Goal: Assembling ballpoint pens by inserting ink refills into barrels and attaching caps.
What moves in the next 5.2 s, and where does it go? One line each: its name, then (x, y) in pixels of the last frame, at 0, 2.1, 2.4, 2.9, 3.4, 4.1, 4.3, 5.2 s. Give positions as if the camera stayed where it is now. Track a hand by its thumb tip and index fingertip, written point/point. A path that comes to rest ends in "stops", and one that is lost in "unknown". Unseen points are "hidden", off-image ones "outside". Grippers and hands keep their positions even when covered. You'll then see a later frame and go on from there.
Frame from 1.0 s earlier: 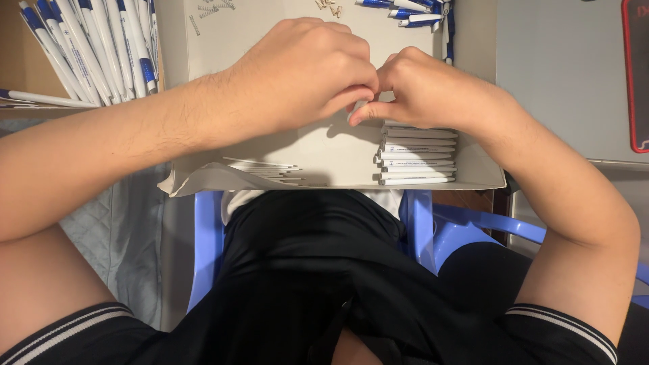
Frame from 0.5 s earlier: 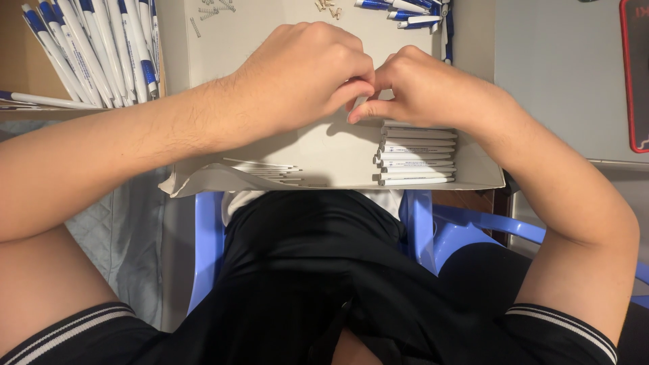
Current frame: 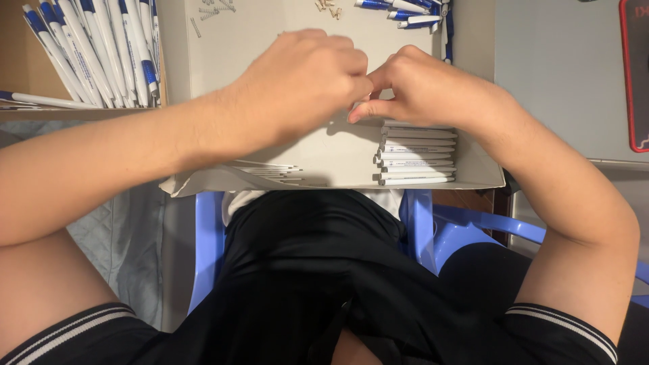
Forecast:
white pen barrel: (357, 105) (350, 112) (349, 107) (340, 88) (297, 85) (301, 85) (302, 85) (312, 88)
blue pen cap with white clip: hidden hidden hidden hidden hidden (365, 74) (364, 76) (359, 87)
left hand: (343, 94)/(349, 89) (345, 105)/(371, 94) (355, 101)/(357, 97) (337, 82)/(343, 76) (313, 79)/(314, 64) (323, 89)/(324, 83) (324, 88)/(326, 83) (336, 92)/(336, 90)
right hand: (352, 123)/(364, 117) (381, 90)/(370, 61) unknown

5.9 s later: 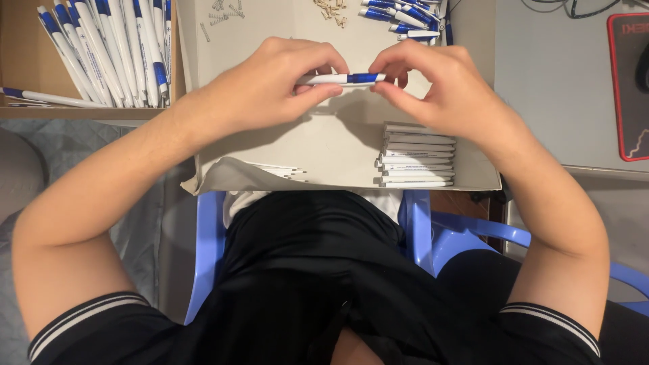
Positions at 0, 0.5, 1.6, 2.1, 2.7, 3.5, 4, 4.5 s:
white pen barrel: (318, 79) (317, 74) (320, 102) (325, 99) (327, 101) stops
blue pen cap with white clip: (364, 78) (368, 76) (384, 98) (386, 100) (387, 102) stops
left hand: (337, 89)/(342, 82) (321, 87)/(323, 67) (287, 109)/(302, 100) (295, 105)/(303, 95) (294, 104)/(305, 98) stops
right hand: (376, 86)/(374, 75) (381, 75)/(378, 78) (402, 98)/(401, 99) (407, 95)/(403, 106) (407, 104)/(408, 103) (407, 108)/(409, 96) (408, 105)/(407, 105) (406, 109)/(407, 96)

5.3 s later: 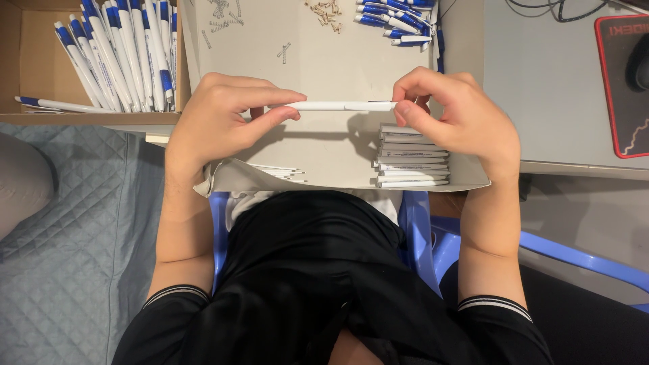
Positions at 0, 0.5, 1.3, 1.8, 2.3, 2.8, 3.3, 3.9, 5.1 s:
white pen barrel: (326, 105) (326, 104) (326, 107) (327, 105) (327, 106) (327, 105) (327, 107) (251, 43) hidden
blue pen cap with white clip: (380, 105) (380, 103) (380, 108) (381, 103) (381, 104) (381, 104) (381, 106) (291, 14) hidden
left hand: (294, 108)/(305, 103) (294, 107)/(304, 104) (294, 108)/(306, 103) (293, 107)/(306, 104) (293, 108)/(307, 107) (294, 108)/(306, 105) (295, 112)/(306, 107) (236, 59)/(244, 55) (76, 78)/(73, 87)
right hand: (404, 104)/(402, 108) (400, 109)/(403, 97) (404, 97)/(403, 115) (397, 109)/(397, 98) (402, 97)/(395, 116) (396, 109)/(398, 101) (396, 108)/(399, 109) (399, 111)/(398, 116) (392, 116)/(391, 121)

